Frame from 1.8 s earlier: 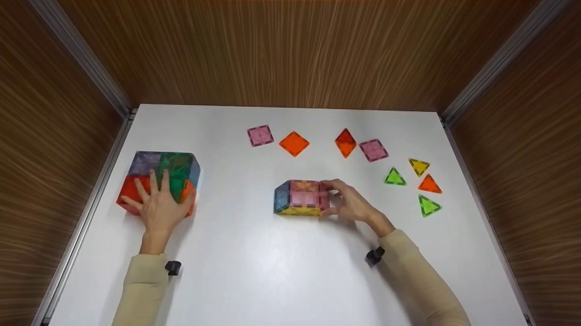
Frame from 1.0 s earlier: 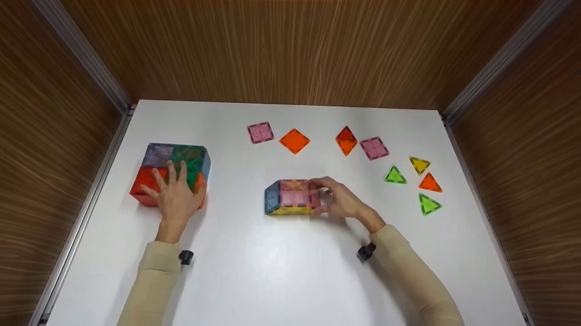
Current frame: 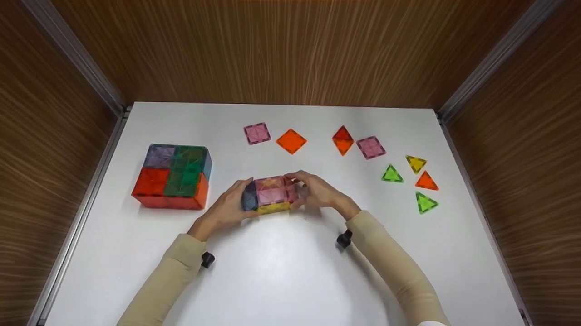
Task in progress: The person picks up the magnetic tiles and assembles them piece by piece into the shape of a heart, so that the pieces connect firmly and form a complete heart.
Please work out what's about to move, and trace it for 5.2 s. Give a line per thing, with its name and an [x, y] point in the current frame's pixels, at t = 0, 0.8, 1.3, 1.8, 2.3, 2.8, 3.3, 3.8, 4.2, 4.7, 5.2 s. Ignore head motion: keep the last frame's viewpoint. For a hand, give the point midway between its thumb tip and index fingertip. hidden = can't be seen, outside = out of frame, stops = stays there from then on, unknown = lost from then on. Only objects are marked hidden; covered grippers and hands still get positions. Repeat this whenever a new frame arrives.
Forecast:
pink, yellow and blue tile trapezoid block: [271, 195] [253, 184] [252, 173] stops
red and orange two-triangle diamond: [343, 140] [343, 140] [343, 140] [343, 140] [343, 140] [337, 155] [323, 177] [321, 181] [322, 180] [320, 188] [312, 206]
green triangle tile: [391, 175] [391, 175] [391, 175] [391, 175] [391, 175] [391, 175] [391, 175] [391, 175] [392, 175] [392, 175] [379, 184]
left hand: [261, 193] [240, 180] [238, 170] [251, 173] [252, 173] [252, 172] [252, 172] [306, 185] [332, 185] [327, 193] [316, 210]
right hand: [292, 190] [273, 180] [271, 169] [308, 167] [348, 153] [342, 170] [328, 192] [355, 187] [392, 178] [394, 173] [381, 183]

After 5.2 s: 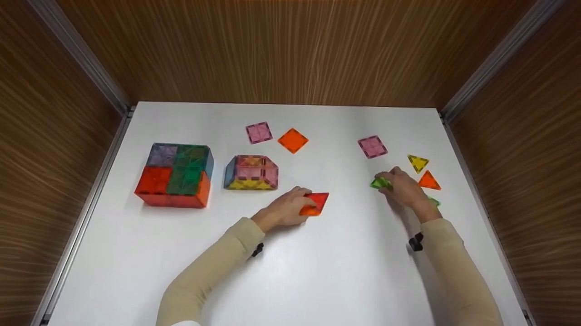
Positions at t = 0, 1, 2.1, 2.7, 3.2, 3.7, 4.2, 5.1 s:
red and orange two-triangle diamond: [313, 205] [313, 206] [314, 197] [319, 177] stops
green triangle tile: [380, 183] [330, 209] [332, 200] [338, 180] stops
orange triangle tile: [428, 182] [428, 182] [428, 182] [428, 182] [428, 182] [427, 181] [416, 182] [318, 210]
left hand: [317, 209] [316, 210] [313, 193] [318, 175] stops
right hand: [382, 182] [334, 208] [336, 196] [343, 177] [373, 170] [428, 177] [416, 178] [318, 211]

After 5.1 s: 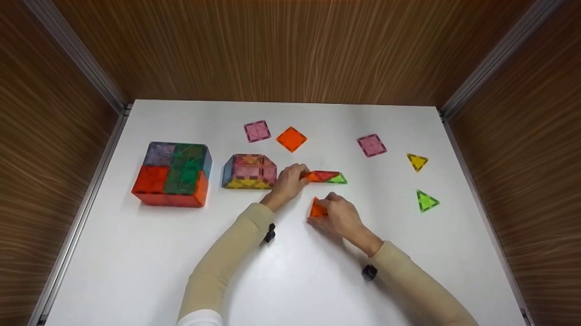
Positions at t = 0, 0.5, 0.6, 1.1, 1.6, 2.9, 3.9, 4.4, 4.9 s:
green triangle tile: [426, 201] [426, 201] [426, 201] [426, 201] [425, 202] [367, 206] [323, 203] stops
left hand: [315, 175] [315, 174] [314, 175] [310, 193] [316, 208] [314, 208] [315, 210] stops
right hand: [317, 211] [313, 209] [317, 209] [384, 195] [422, 202] [370, 206] [330, 204] [385, 176] [416, 159]

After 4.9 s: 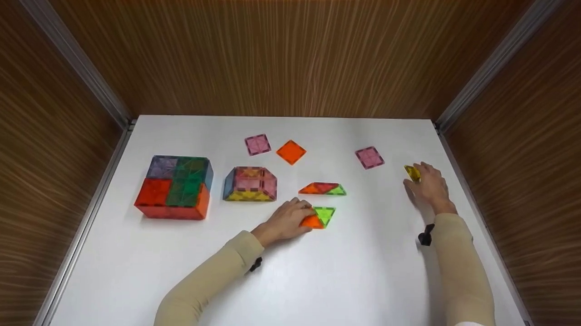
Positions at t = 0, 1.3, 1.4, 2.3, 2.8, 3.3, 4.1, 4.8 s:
yellow triangle tile: [413, 172] [386, 206] [381, 205] [344, 222] [340, 223] [337, 221] [338, 219] [341, 213]
right hand: [414, 171] [390, 205] [388, 203] [353, 209] [346, 209] [344, 214] [341, 214] [344, 210]

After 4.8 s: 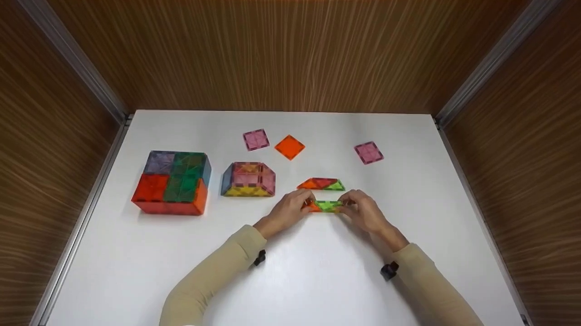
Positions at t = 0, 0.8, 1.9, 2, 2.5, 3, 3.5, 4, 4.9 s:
pink square tile: [369, 152] [369, 152] [366, 154] [366, 157] [371, 175] [357, 194] [347, 195] stops
left hand: [318, 203] [315, 203] [316, 203] [316, 203] [315, 203] [316, 203] [318, 203] [319, 202] [320, 177]
right hand: [343, 205] [351, 188] [372, 152] [373, 155] [377, 171] [361, 193] [351, 193] stops

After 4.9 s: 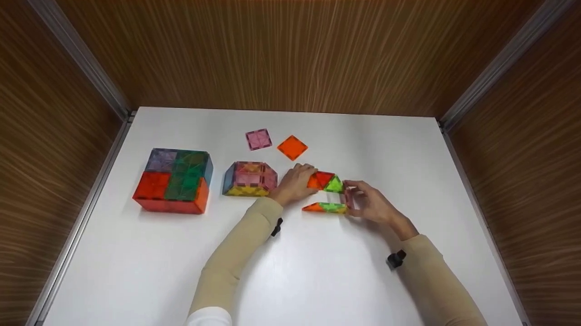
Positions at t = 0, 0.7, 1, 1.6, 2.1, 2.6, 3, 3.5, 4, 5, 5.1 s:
red and orange two-triangle diamond: [319, 181] [315, 185] [317, 186] [324, 185] stops
green triangle tile: [334, 185] [332, 187] [334, 188] [342, 185] [348, 187] [348, 186] [348, 186] [348, 186] [348, 186] hidden hidden
orange square tile: [292, 148] [292, 148] [292, 148] [292, 148] [292, 147] [296, 162] [299, 169] [302, 169] [330, 182] [337, 194] [337, 194]
left hand: [322, 178] [321, 181] [323, 181] [327, 174] [310, 163] [310, 180] [307, 173] [310, 169] [336, 185] [331, 160] [322, 152]

